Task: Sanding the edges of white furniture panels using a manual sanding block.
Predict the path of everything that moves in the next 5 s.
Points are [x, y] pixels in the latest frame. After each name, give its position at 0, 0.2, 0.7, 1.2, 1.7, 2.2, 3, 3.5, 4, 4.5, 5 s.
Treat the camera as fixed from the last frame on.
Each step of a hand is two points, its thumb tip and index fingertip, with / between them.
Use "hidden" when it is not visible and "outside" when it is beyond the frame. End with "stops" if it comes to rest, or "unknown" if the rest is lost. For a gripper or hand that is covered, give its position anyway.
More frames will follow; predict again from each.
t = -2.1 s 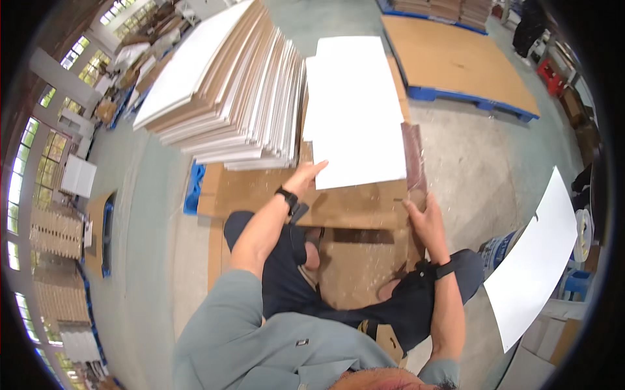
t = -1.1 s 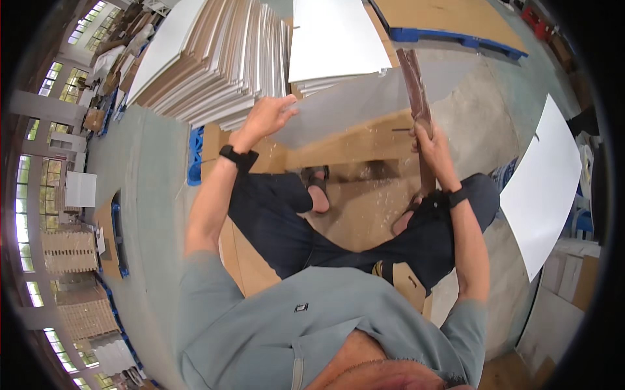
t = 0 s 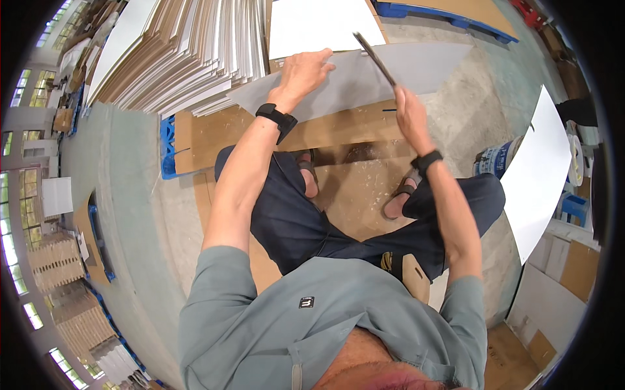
sandpaper sanding stick: [392, 83] [404, 38] [389, 92] [385, 112] [380, 102] [401, 69] [400, 88] [383, 122] [352, 83] [386, 111] [421, 140]
white notched furniture panel: [352, 80] [352, 82] [353, 80] [354, 81] [354, 83] [356, 86] [355, 83] [353, 83] [358, 79] [358, 86] [369, 116]
left hand: [332, 66]/[326, 58] [332, 68]/[326, 60] [333, 67]/[324, 60] [332, 69]/[324, 63] [335, 72]/[328, 62] [335, 74]/[329, 67] [331, 70]/[324, 64] [333, 71]/[326, 61] [336, 78]/[327, 71] [336, 79]/[328, 73] [342, 136]/[352, 127]
right hand: [397, 90]/[397, 86] [407, 47]/[403, 47] [391, 99]/[389, 100] [391, 116]/[385, 116] [386, 108]/[379, 114] [406, 79]/[399, 74] [406, 95]/[404, 90] [390, 127]/[377, 140] [365, 100]/[353, 84] [393, 127]/[394, 115] [429, 143]/[413, 150]

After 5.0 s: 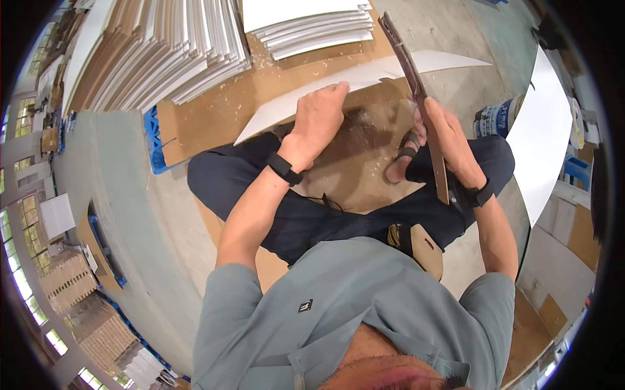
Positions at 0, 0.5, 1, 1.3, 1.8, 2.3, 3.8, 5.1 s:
sandpaper sanding stick: [420, 97] [412, 124] [417, 174] [401, 137] [414, 145] [443, 156] [392, 79] [501, 89]
white notched furniture panel: [359, 76] [368, 87] [369, 91] [369, 92] [373, 89] [369, 86] [358, 57] [387, 39]
left hand: [332, 100]/[343, 90] [343, 125]/[353, 108] [346, 124]/[356, 110] [345, 122]/[356, 109] [345, 123]/[356, 109] [342, 116]/[355, 103] [326, 61]/[322, 46] [349, 18]/[338, 19]
right hand: [429, 100]/[412, 109] [419, 122]/[408, 143] [424, 181]/[409, 191] [411, 141]/[403, 159] [423, 150]/[413, 167] [450, 163]/[441, 183] [400, 95]/[396, 79] [503, 101]/[478, 88]

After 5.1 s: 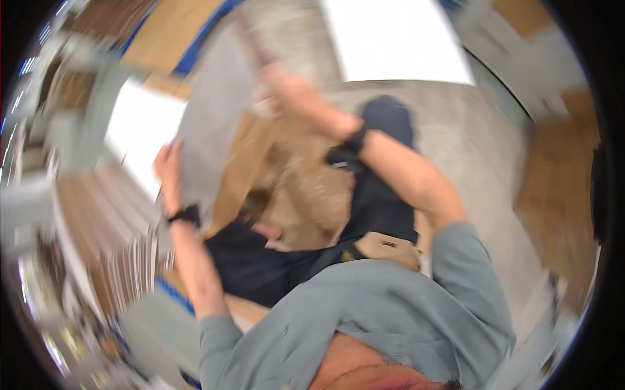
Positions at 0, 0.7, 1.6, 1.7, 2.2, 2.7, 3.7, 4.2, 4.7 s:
sandpaper sanding stick: [267, 64] hidden [205, 150] [197, 154] [218, 154] [202, 153] [211, 147] [234, 120] [258, 58]
white notched furniture panel: [212, 122] [218, 122] [184, 166] [183, 169] [185, 171] [184, 171] [183, 172] [179, 140] [283, 18]
left hand: [179, 144]/[177, 148] [162, 150]/[169, 146] [184, 169]/[176, 172] [185, 171]/[179, 177] [185, 170]/[178, 176] [189, 174]/[182, 178] [186, 174]/[178, 178] [168, 175]/[160, 175] [203, 43]/[210, 41]
right hand: [271, 74]/[262, 86] [268, 92]/[254, 91] [207, 154]/[215, 153] [199, 157]/[206, 155] [219, 156]/[227, 165] [189, 148]/[209, 158] [201, 140]/[217, 154] [228, 127]/[221, 133] [259, 68]/[229, 81]

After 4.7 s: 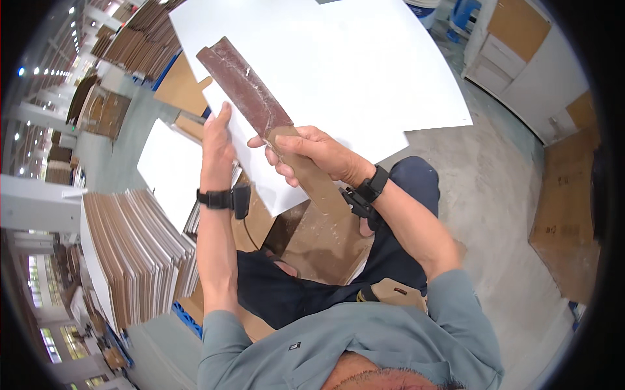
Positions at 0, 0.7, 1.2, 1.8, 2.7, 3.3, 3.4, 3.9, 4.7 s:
sandpaper sanding stick: [275, 129] [324, 91] [313, 105] [242, 140] [235, 156] [255, 155] [259, 156] [257, 194] [246, 219]
white notched furniture panel: [298, 83] [394, 83] [391, 61] stops
white notched furniture panel: [173, 171] [173, 171] [173, 171] [171, 173] [188, 173] [201, 176] [201, 177] [228, 189] [228, 207]
left hand: [228, 101]/[235, 97] [346, 78]/[340, 75] [308, 118]/[289, 107] [211, 186]/[204, 178] [201, 213]/[207, 218] [203, 209]/[201, 206] [200, 211]/[196, 208] [191, 239]/[186, 234] [202, 213]/[196, 209]
right hand: [275, 140]/[251, 148] [321, 98]/[294, 101] [306, 87]/[289, 89] [230, 141]/[234, 144] [228, 160]/[230, 163] [245, 159]/[243, 161] [249, 161]/[248, 163] [256, 188]/[253, 199] [246, 221]/[254, 229]

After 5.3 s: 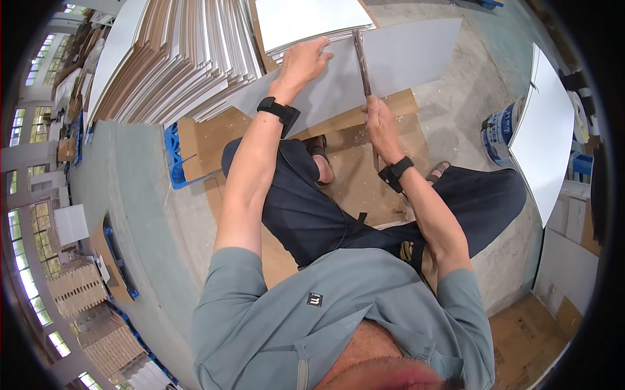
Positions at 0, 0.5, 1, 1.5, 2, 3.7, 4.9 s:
sandpaper sanding stick: [368, 96] [386, 80] [391, 52] [392, 76] [391, 78] [396, 58] [386, 66]
right hand: [372, 97]/[365, 104] [388, 87]/[384, 78] [393, 66]/[391, 51] [395, 83]/[393, 71] [395, 85]/[391, 74] [400, 65]/[400, 54] [390, 71]/[387, 64]

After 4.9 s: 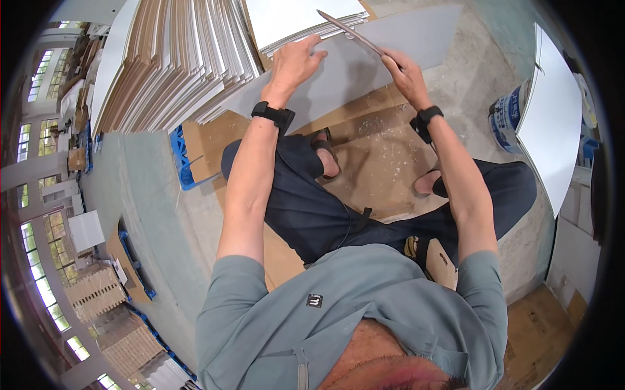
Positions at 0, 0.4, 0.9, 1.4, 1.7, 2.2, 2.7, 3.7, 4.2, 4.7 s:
sandpaper sanding stick: [382, 55] [400, 55] [387, 83] [393, 89] [392, 59] [391, 94] [394, 122] [400, 122] [392, 112] [446, 89]
white notched furniture panel: [347, 65] [345, 65] [346, 65] [348, 70] [351, 73] [349, 71] [353, 74] [363, 81] [361, 80] [368, 77]
left hand: [326, 55]/[316, 43] [325, 53]/[315, 42] [325, 52]/[316, 41] [328, 56]/[321, 45] [333, 65]/[327, 54] [332, 66]/[327, 53] [336, 70]/[329, 58] [348, 81]/[342, 82] [349, 80]/[343, 79] [377, 63]/[370, 59]
right hand: [386, 59]/[383, 53] [405, 53]/[392, 56] [393, 84]/[385, 90] [394, 90]/[389, 105] [394, 62]/[387, 81] [392, 98]/[389, 109] [398, 129]/[392, 119] [406, 125]/[392, 130] [402, 105]/[382, 117] [457, 82]/[434, 77]

